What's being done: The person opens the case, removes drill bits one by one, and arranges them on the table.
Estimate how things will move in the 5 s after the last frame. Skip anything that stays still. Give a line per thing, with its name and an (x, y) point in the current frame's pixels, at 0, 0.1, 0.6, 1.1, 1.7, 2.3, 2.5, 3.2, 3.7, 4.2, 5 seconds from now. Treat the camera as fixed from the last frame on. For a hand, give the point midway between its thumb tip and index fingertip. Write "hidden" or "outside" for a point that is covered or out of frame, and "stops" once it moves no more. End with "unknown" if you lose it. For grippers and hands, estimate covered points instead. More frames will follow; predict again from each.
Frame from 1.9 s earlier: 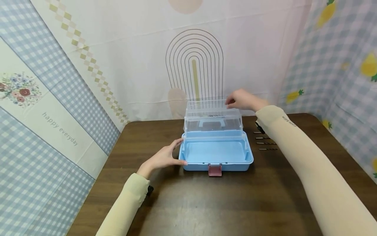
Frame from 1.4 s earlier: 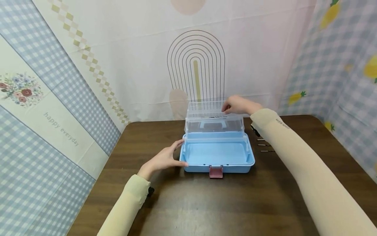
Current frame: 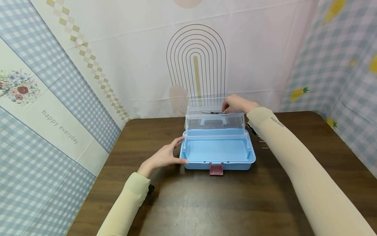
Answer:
thin silver drill bit: (213, 112) (212, 112) (213, 112) (214, 112) (218, 109) (231, 103) (235, 102) (253, 98) (259, 101) (261, 108) (263, 120)
right hand: (224, 113) (224, 113) (225, 112) (225, 112) (229, 109) (241, 103) (246, 101) (265, 97) (270, 100) (272, 108) (274, 119)

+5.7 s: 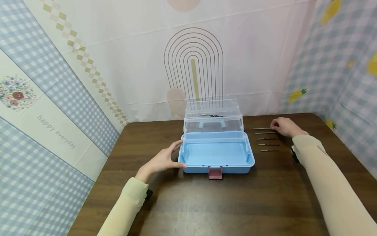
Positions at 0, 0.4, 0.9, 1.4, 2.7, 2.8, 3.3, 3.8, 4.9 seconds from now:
right hand: (273, 128) (274, 129) (273, 129) (274, 127) (244, 100) (239, 100) (226, 107) (225, 115) (225, 116)

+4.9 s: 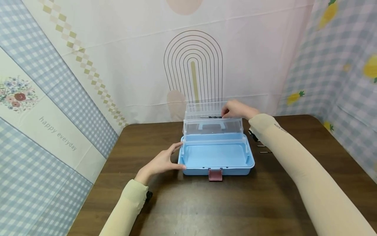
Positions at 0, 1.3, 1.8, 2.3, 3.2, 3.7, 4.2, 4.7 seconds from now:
black twist drill bit with silver shank: (211, 117) (220, 103) (232, 99) (248, 100) (261, 122) (260, 124) stops
right hand: (224, 117) (232, 103) (245, 99) (260, 100) (273, 119) (273, 121) stops

